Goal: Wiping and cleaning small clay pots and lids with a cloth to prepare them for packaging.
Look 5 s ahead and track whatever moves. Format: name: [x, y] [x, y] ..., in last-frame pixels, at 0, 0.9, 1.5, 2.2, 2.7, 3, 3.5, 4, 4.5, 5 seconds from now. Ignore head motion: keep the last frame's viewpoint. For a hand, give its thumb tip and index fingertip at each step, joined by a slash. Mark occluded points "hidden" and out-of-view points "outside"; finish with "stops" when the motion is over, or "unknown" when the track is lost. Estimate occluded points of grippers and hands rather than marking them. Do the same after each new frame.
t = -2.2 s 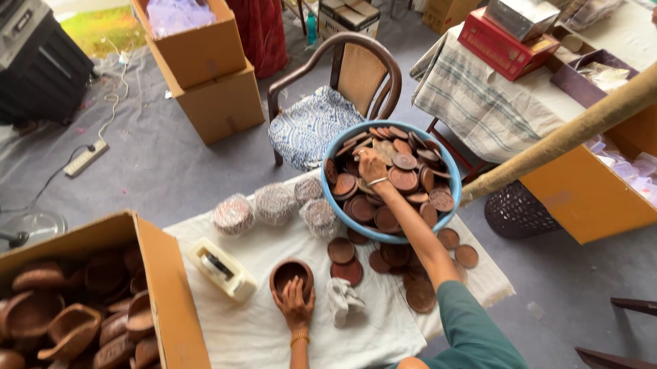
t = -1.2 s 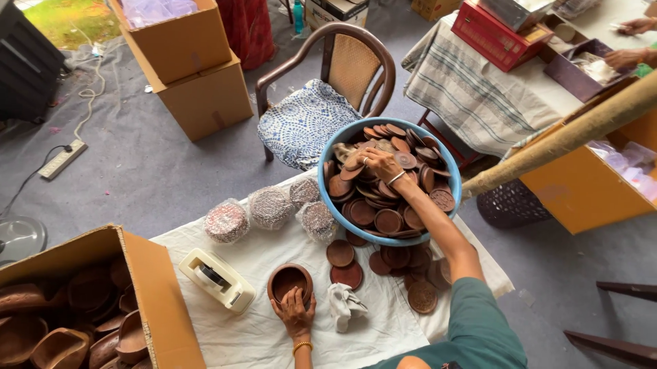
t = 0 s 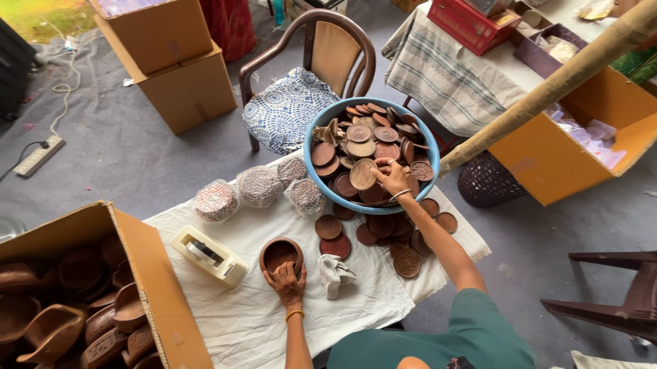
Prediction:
white cloth: [334, 274] [334, 274] [334, 274] [334, 274] [334, 276] [346, 260] [341, 194] [350, 190] [342, 169] [340, 167]
reddish clay lid: hidden hidden [332, 168] [306, 262] [300, 266] [322, 269] [341, 180] [333, 164] stops
left hand: [303, 265]/[292, 261] [303, 263]/[293, 261] [301, 263]/[291, 261] [273, 255]/[293, 236] [283, 253]/[289, 247] [313, 257]/[310, 247] [296, 249]/[296, 243] [284, 251]/[286, 245] [283, 255]/[285, 250] [282, 257]/[282, 253]
right hand: [372, 169]/[375, 162] [320, 169]/[323, 169] [339, 165]/[342, 163] [320, 242]/[316, 244] [338, 272]/[332, 264] [344, 250]/[342, 251] [348, 178]/[340, 178] [375, 174]/[365, 177] [311, 171]/[313, 172] [316, 168]/[319, 168]

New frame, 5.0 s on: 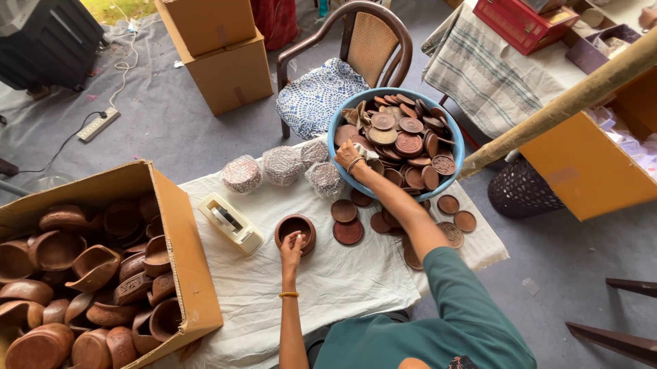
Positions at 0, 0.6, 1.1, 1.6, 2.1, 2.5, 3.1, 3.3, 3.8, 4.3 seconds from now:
white cloth: [365, 155] [346, 194] [322, 226] [296, 234] [305, 219] [303, 222] [305, 226] [289, 242] [294, 234] [298, 236]
brown clay lid: hidden [323, 174] [297, 233] [291, 234] [293, 232] [297, 237] [291, 228] [294, 233] [300, 229] [300, 230]
left hand: [299, 234]/[299, 231] [300, 223]/[307, 214] [272, 236]/[304, 213] [274, 232]/[289, 213] [277, 230]/[299, 211] [284, 228]/[303, 212] [273, 228]/[285, 214] [279, 233]/[297, 221] [285, 231]/[302, 219] [284, 232]/[302, 219]
right hand: [341, 154]/[344, 154] [338, 188]/[342, 182] [314, 235]/[331, 216] [299, 236]/[294, 215] [304, 233]/[306, 210] [306, 234]/[302, 214] [307, 239]/[303, 220] [292, 253]/[286, 236] [296, 245]/[290, 227] [298, 244]/[294, 227]

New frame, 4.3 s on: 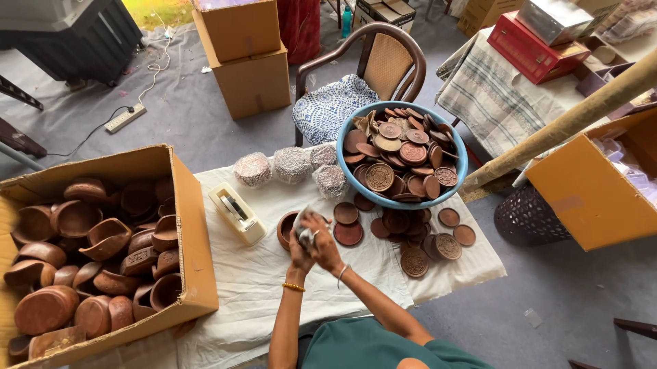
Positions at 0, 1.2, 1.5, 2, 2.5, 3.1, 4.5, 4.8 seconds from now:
white cloth: [305, 229] [312, 229] [303, 232] [296, 231] [308, 222] [318, 229] [306, 245] [294, 244]
brown clay lid: [307, 225] [300, 230] [306, 232] [299, 229] [305, 230] [300, 232] [301, 242] [292, 246]
left hand: [292, 225]/[311, 215] [287, 222]/[302, 215] [295, 228]/[317, 223] [287, 225]/[309, 215] [295, 228]/[312, 217] [286, 228]/[304, 218] [282, 231]/[302, 219] [276, 232]/[308, 219]
right hand: [305, 237]/[302, 220] [309, 235]/[310, 217] [303, 247]/[298, 226] [297, 245]/[292, 225] [305, 234]/[305, 213] [313, 235]/[317, 214] [307, 245]/[305, 228] [297, 259]/[292, 239]

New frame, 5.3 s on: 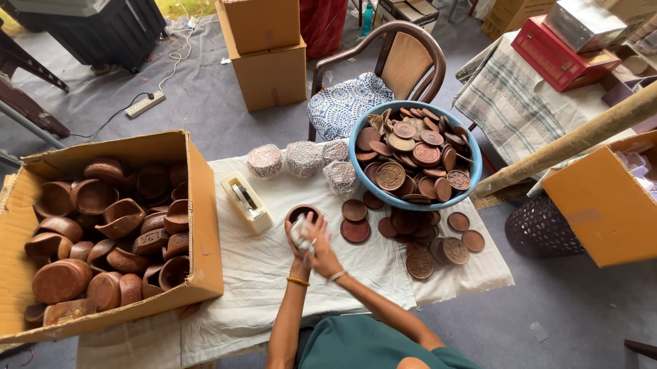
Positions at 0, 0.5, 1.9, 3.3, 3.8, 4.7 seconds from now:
white cloth: [301, 235] [307, 235] [299, 244] [303, 253] [304, 241] [311, 234]
right hand: [305, 252]/[298, 232] [307, 248]/[305, 232] [302, 249]/[297, 233] [305, 265]/[297, 248] [306, 244]/[298, 228] [312, 242]/[310, 226]

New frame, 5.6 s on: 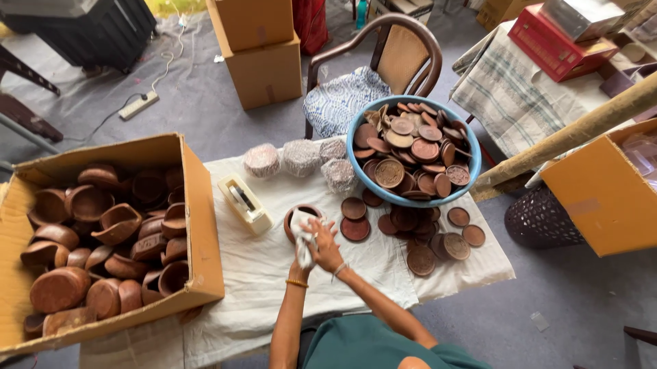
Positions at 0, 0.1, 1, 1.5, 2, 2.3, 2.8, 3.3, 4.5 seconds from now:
white cloth: [303, 234] [305, 225] [333, 244] [347, 255] [344, 253] [342, 242] [317, 225] [318, 229] [350, 252]
brown clay lid: [299, 232] [301, 228] [325, 219] [335, 242] [332, 237] [328, 233] [309, 223] [314, 229] [307, 221]
left hand: [293, 222]/[315, 212] [292, 219]/[312, 209] [330, 211]/[319, 184] [578, 335]/[655, 279] unknown
right hand: [305, 241]/[300, 222] [309, 229]/[305, 212] [323, 245]/[327, 238] [355, 240]/[359, 234] [351, 232]/[355, 224] [348, 228]/[351, 220] [313, 247]/[317, 221] [317, 235]/[322, 213] [349, 242]/[351, 247]

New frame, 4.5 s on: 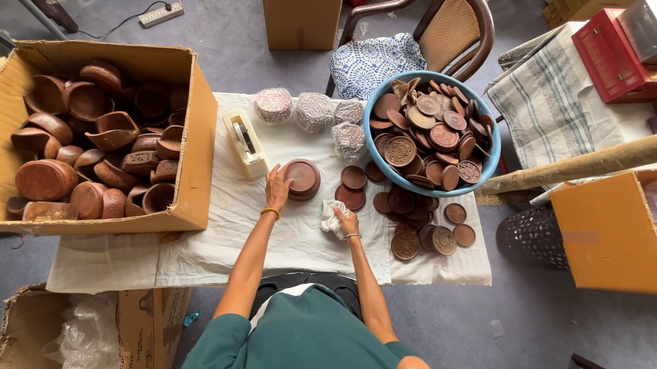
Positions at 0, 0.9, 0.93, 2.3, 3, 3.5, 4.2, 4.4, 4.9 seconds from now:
white cloth: [333, 216] [342, 235] [343, 235] [389, 221] [436, 120] [435, 135] [433, 99] [448, 101] [382, 182]
brown clay lid: [300, 175] [325, 197] [328, 200] [368, 215] stops
left hand: [293, 177]/[285, 163] [330, 214]/[323, 177] [332, 216]/[326, 180] [344, 228]/[338, 203] [342, 224]/[342, 205] [342, 224]/[343, 206] [344, 223]/[344, 205] [343, 223]/[344, 204] [320, 175]/[346, 175]
right hand: [335, 206]/[335, 212] [334, 220]/[338, 227] [336, 221]/[340, 229] [390, 211]/[393, 212] [427, 108]/[444, 96] [431, 115]/[445, 119] [435, 97]/[432, 96] [455, 93]/[452, 88] [373, 172]/[376, 162]

